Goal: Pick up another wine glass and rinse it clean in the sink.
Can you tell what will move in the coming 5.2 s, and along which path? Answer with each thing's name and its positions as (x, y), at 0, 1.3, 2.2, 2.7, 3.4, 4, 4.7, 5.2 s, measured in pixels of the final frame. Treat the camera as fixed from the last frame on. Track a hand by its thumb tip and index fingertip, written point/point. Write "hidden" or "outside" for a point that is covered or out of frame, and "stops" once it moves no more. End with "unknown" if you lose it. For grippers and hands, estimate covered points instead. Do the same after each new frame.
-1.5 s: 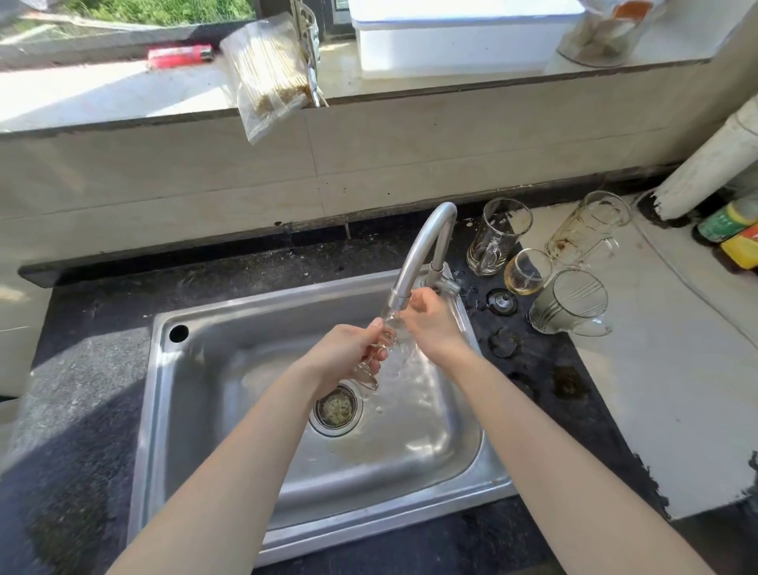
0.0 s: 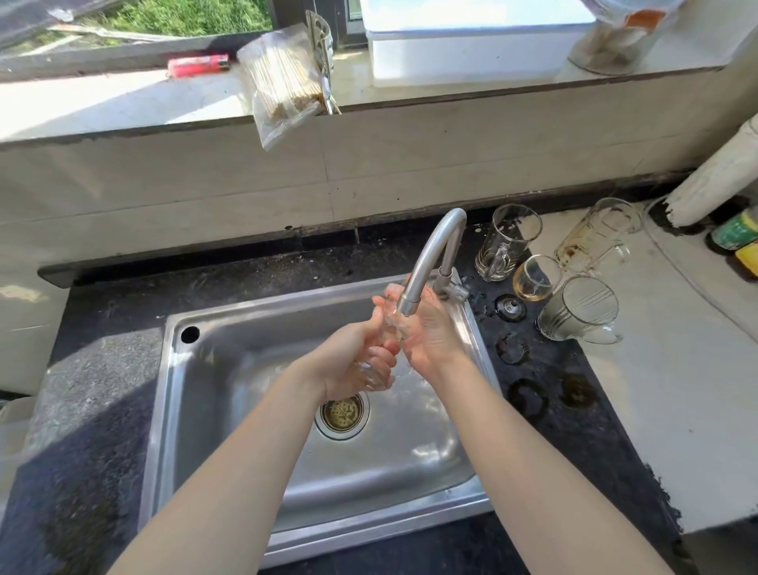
clear stemmed wine glass: (386, 336) (424, 347) (430, 360) (434, 357) (387, 332) (378, 335) (379, 321) (388, 330)
left hand: (387, 303)/(390, 346) (395, 309)/(412, 311) (420, 302)/(422, 321) (415, 303)/(387, 328) (375, 329)/(363, 356) (369, 350)/(362, 367) (367, 339)/(362, 362) (369, 343)/(362, 360)
right hand: (393, 289)/(402, 279) (444, 325)/(439, 349) (459, 348)/(448, 371) (468, 338)/(465, 354) (403, 297)/(397, 309) (375, 302)/(381, 294) (378, 282)/(394, 305) (379, 291)/(395, 317)

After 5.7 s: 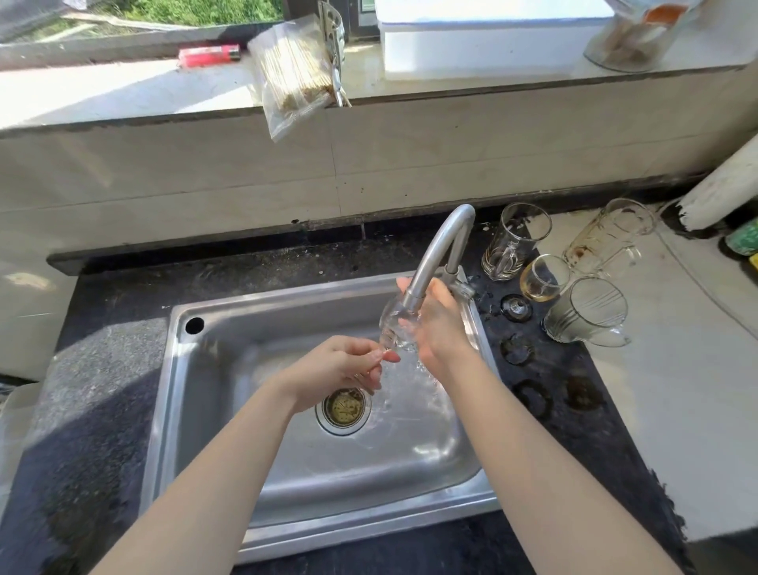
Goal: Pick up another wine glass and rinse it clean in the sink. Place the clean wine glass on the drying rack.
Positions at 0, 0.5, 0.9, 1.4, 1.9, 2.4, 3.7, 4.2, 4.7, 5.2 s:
clear stemmed wine glass: (397, 328) (406, 333) (400, 325) (395, 338) (395, 348) (391, 368) hidden hidden hidden hidden
left hand: (383, 358)/(389, 373) (426, 351)/(410, 334) (430, 340)/(410, 329) (422, 350)/(405, 308) (403, 321)/(396, 335) (362, 342)/(370, 358) unknown
right hand: (405, 289)/(399, 286) (439, 295)/(429, 311) (472, 301)/(471, 286) (465, 282)/(471, 287) (427, 350)/(431, 348) (410, 362)/(429, 352) unknown

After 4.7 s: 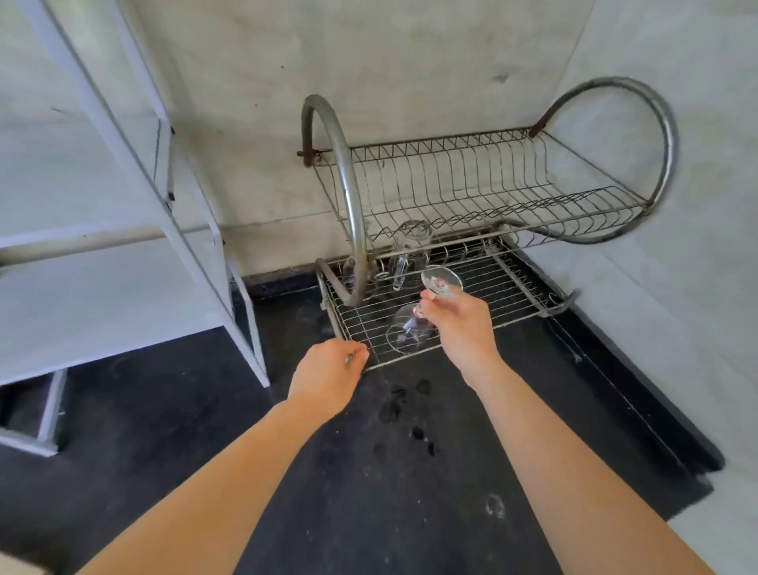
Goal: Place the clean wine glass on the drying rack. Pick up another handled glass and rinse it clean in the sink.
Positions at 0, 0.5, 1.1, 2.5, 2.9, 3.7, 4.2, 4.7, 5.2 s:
clear stemmed wine glass: (419, 315) (376, 300) (378, 301) hidden hidden hidden hidden hidden hidden
right hand: (423, 301)/(418, 296) (372, 290)/(370, 281) (392, 305)/(395, 294) unknown

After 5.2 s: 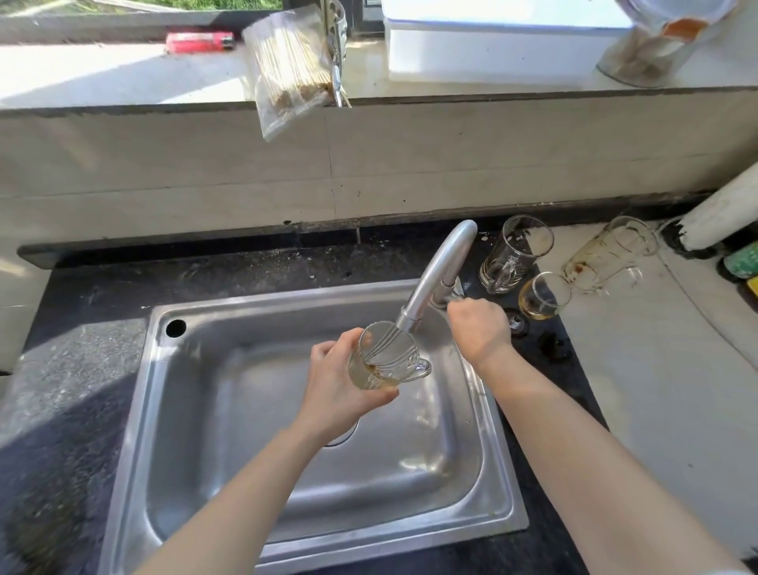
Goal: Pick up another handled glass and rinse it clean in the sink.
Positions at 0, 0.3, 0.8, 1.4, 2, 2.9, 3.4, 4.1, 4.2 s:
ribbed glass mug with handle: (381, 357) (384, 354) (382, 358) (375, 376) (379, 372) (376, 385) (382, 391) (382, 434) (383, 428)
left hand: (396, 390)/(374, 331) (400, 388)/(377, 331) (397, 393)/(373, 336) (389, 412)/(370, 356) (395, 413)/(378, 359) (383, 417)/(372, 367) (390, 416)/(380, 374) (392, 421)/(389, 428) (393, 420)/(389, 425)
right hand: (468, 310)/(458, 309) (465, 318)/(452, 315) (456, 310)/(459, 308) (406, 396)/(412, 399) (412, 388)/(423, 396) (404, 393)/(416, 398) (410, 382)/(421, 391) (410, 408)/(418, 422) (410, 403)/(419, 415)

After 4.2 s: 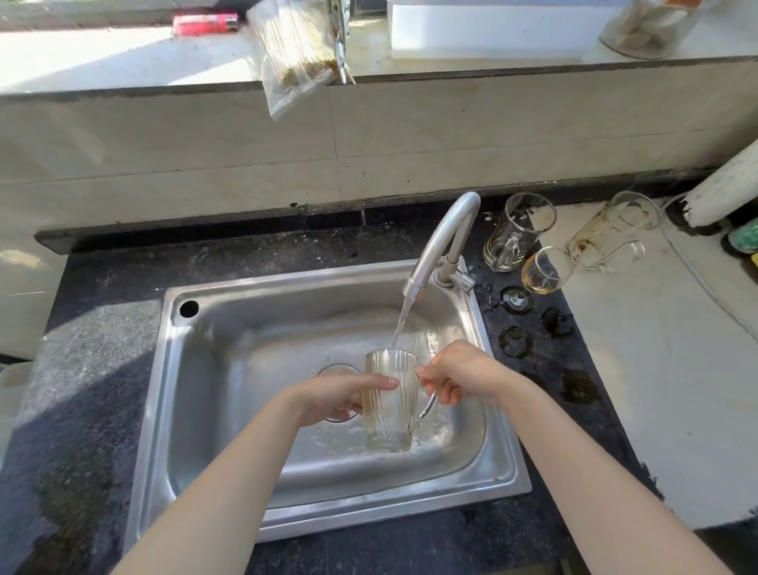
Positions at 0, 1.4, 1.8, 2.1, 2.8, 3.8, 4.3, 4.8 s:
ribbed glass mug with handle: (390, 400) (402, 372) (437, 382) (414, 372) (389, 330) (377, 337) (393, 333) (398, 326)
left hand: (399, 388)/(396, 395) (365, 333)/(392, 328) (405, 322)/(427, 340) (392, 310)/(405, 351) (375, 313)/(392, 331) (363, 328)/(367, 337) (370, 297)/(375, 316) (378, 339)/(387, 295)
right hand: (416, 374)/(425, 385) (425, 342)/(433, 356) (458, 351)/(473, 371) (432, 335)/(441, 353) (398, 301)/(401, 320) (387, 306)/(389, 316) (416, 298)/(399, 308) (426, 292)/(416, 320)

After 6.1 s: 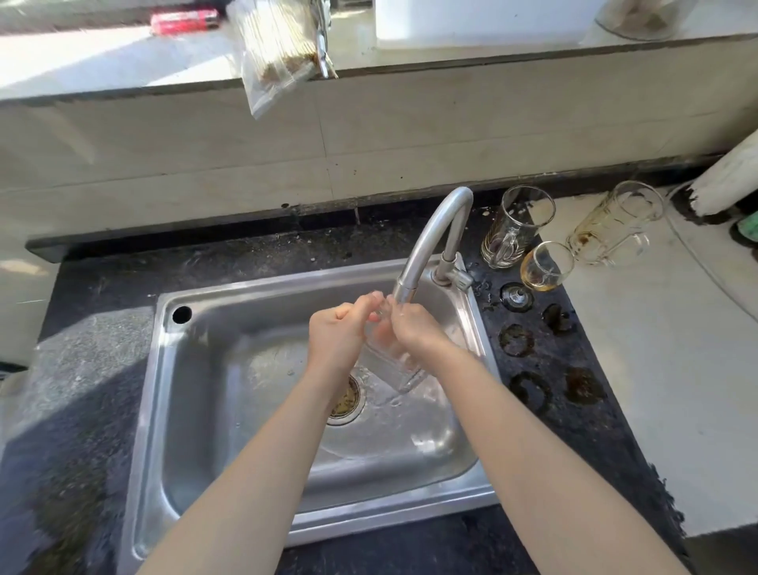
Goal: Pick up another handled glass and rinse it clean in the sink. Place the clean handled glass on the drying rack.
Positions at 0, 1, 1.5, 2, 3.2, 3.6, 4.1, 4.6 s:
ribbed glass mug with handle: (391, 353) (385, 340) (400, 344) (393, 339) (389, 364) (410, 382) (405, 377) (597, 560)
left hand: (381, 295)/(381, 324) (379, 304)/(378, 317) (387, 302)/(385, 333) (412, 364)/(391, 309) (397, 335)/(383, 339) (401, 347)/(417, 394) (356, 356)/(369, 392) (594, 508)/(573, 506)
right hand: (388, 299)/(380, 316) (376, 333)/(391, 321) (380, 374)/(388, 347) (383, 388)/(392, 334) (453, 287)/(452, 288) (419, 331)/(421, 345) (441, 335)/(433, 350) (681, 546)/(638, 547)

